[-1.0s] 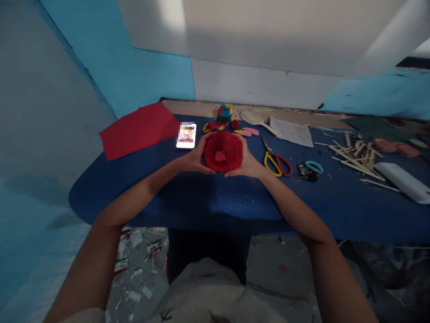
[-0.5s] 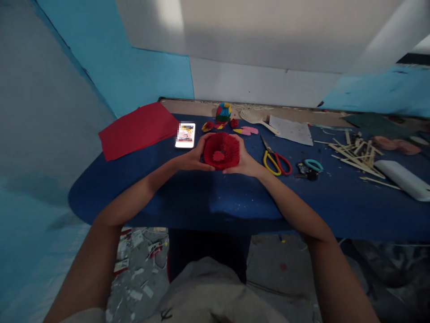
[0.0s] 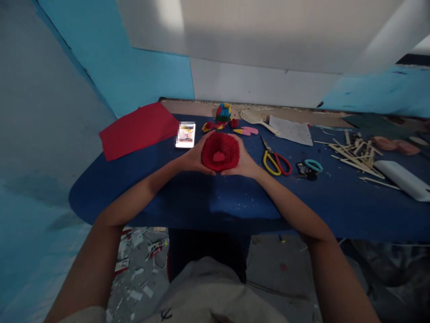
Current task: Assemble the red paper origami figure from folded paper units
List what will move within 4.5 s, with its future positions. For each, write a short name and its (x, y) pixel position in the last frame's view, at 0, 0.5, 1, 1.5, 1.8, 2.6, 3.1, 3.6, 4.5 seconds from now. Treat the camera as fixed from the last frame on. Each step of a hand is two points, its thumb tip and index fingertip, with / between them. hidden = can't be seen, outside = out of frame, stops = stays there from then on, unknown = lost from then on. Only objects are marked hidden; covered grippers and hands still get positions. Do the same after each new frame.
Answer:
red modular origami ring body: (220, 153) (220, 151) (221, 150) (221, 149) (222, 148) (221, 158) (225, 143) (228, 135) (229, 135)
left hand: (213, 178)/(216, 128) (216, 173)/(217, 132) (220, 140)/(222, 145) (222, 141)/(223, 145) (222, 143)/(221, 139) (216, 185)/(223, 134) (220, 168)/(223, 123) (223, 150)/(224, 120) (181, 126)/(181, 127)
right hand: (220, 177)/(226, 132) (219, 174)/(224, 133) (221, 144)/(219, 142) (220, 144)/(221, 141) (221, 146)/(222, 136) (221, 187)/(224, 133) (226, 171)/(235, 118) (230, 149)/(240, 115) (259, 138)/(268, 119)

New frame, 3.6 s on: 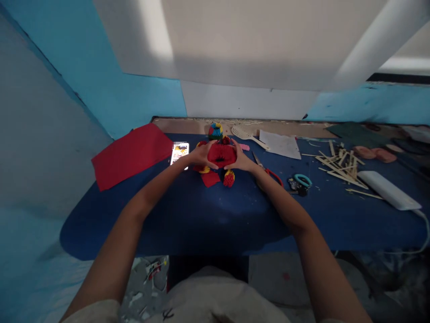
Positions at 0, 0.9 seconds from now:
left hand: (216, 170)/(217, 140) (175, 149)/(175, 149)
right hand: (224, 170)/(230, 135) (250, 158)/(257, 140)

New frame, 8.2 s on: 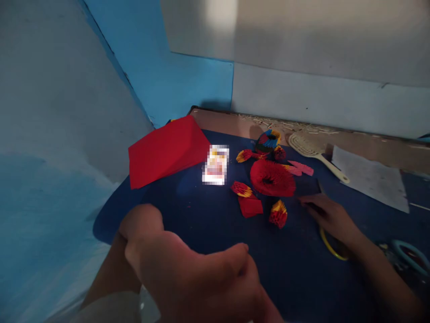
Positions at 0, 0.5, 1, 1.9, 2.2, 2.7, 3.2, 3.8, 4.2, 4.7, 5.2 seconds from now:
red modular origami ring body: (272, 179) (272, 179) (272, 179) (270, 175) (269, 175) (269, 176) (267, 174) (267, 174) (268, 173) (265, 172) (265, 171)
right hand: (308, 207)/(298, 202) (309, 206)/(300, 203) (310, 198)/(305, 193) (271, 194)/(269, 192) (271, 194)/(269, 195) (276, 196)/(274, 190) (274, 187)/(273, 185) (272, 184)/(272, 187) (277, 191)/(277, 184) (268, 192)/(269, 187) (267, 187)/(266, 188)

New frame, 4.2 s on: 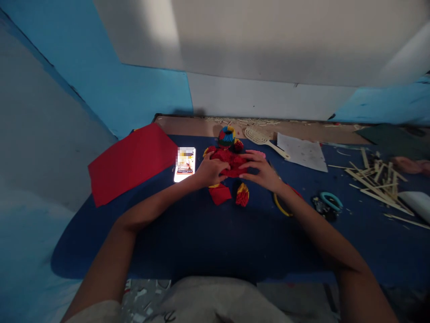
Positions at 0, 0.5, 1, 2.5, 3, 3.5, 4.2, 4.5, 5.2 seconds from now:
left hand: (227, 177)/(229, 171) (229, 180)/(229, 174) (228, 179)/(227, 176) (227, 179)/(225, 176) (225, 181)/(225, 174) (226, 178)/(224, 176) stops
right hand: (238, 176)/(237, 171) (232, 179)/(232, 175) (230, 175)/(230, 176) (230, 173)/(228, 174) (231, 176)/(231, 175) (227, 176)/(227, 176) (228, 178)/(228, 176) (228, 177)/(227, 176) (226, 180)/(226, 178)

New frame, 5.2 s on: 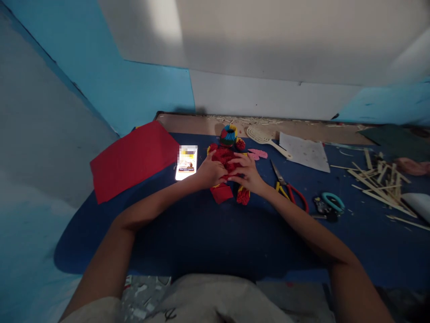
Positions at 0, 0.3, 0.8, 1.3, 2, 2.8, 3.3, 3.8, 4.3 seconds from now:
right hand: (227, 179)/(227, 177) (232, 184)/(232, 174) (230, 181)/(232, 179) (233, 182)/(235, 177) (237, 182)/(239, 179) (236, 180)/(236, 177) (233, 181)/(232, 179) stops

